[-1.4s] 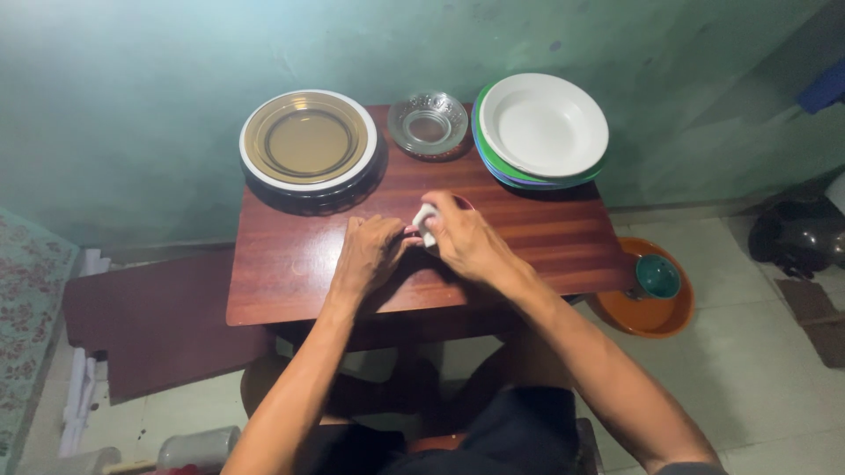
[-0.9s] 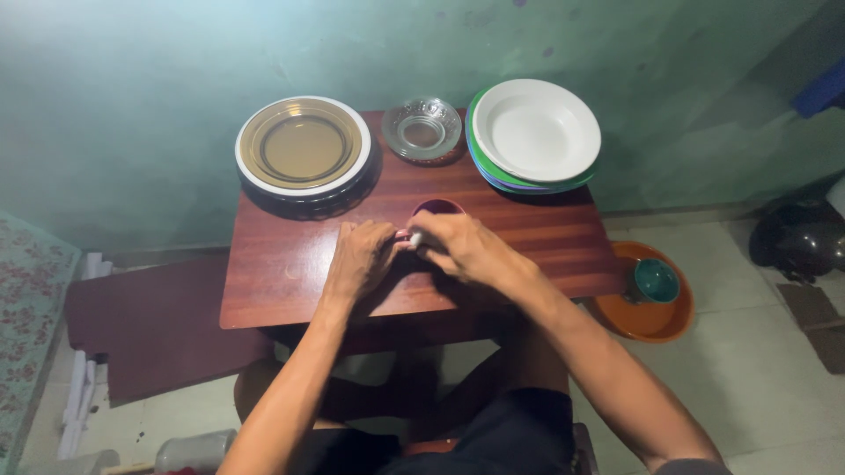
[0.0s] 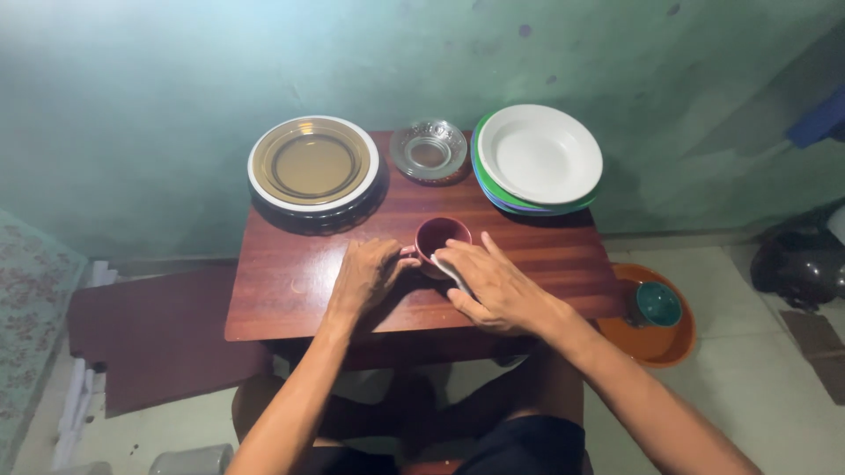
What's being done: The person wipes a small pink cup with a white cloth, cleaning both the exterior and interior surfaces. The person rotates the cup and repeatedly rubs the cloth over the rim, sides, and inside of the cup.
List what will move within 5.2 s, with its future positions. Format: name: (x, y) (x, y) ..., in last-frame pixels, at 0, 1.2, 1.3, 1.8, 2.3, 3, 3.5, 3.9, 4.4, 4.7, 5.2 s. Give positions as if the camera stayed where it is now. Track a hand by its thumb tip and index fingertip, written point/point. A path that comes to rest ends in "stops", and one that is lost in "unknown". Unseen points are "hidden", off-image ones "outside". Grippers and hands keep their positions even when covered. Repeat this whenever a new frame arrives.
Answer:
white cloth: (448, 269) (436, 246) (436, 246) (435, 249) (434, 253) (429, 223) (425, 224) (464, 232) (440, 226) (466, 229) (459, 258)
right hand: (446, 295)/(437, 257) (438, 242)/(442, 235) (431, 246)/(429, 241) (426, 255)/(424, 252) (441, 243)/(439, 240) (436, 243)/(444, 232) (430, 231)/(428, 224) (467, 242)/(471, 235) (449, 231)/(441, 224) (467, 239)/(461, 230) (465, 267)/(462, 255)

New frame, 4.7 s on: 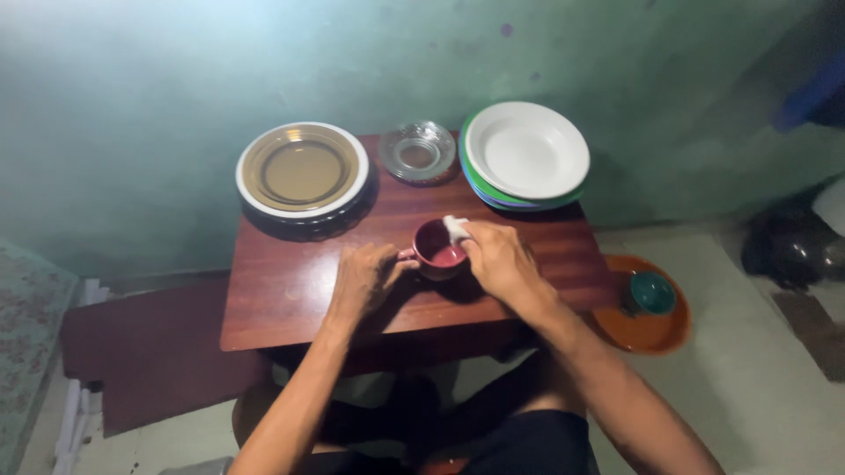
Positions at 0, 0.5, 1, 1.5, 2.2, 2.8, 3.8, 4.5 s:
white cloth: (457, 230) (451, 259) (440, 260) (436, 267) (444, 270) (453, 276) hidden (484, 257)
left hand: (406, 264)/(396, 265) (410, 259)/(404, 259) (413, 262)/(400, 265) (413, 265)/(404, 265) (411, 262)/(401, 263) (402, 268)/(403, 269) (426, 281)/(422, 276) (403, 263)/(405, 257)
right hand: (458, 239)/(452, 231) (458, 267)/(454, 255) (452, 272)/(441, 259) (433, 277)/(440, 266) (439, 280)/(449, 269) (464, 276)/(463, 271) (452, 253)/(456, 259) (463, 216)/(459, 205)

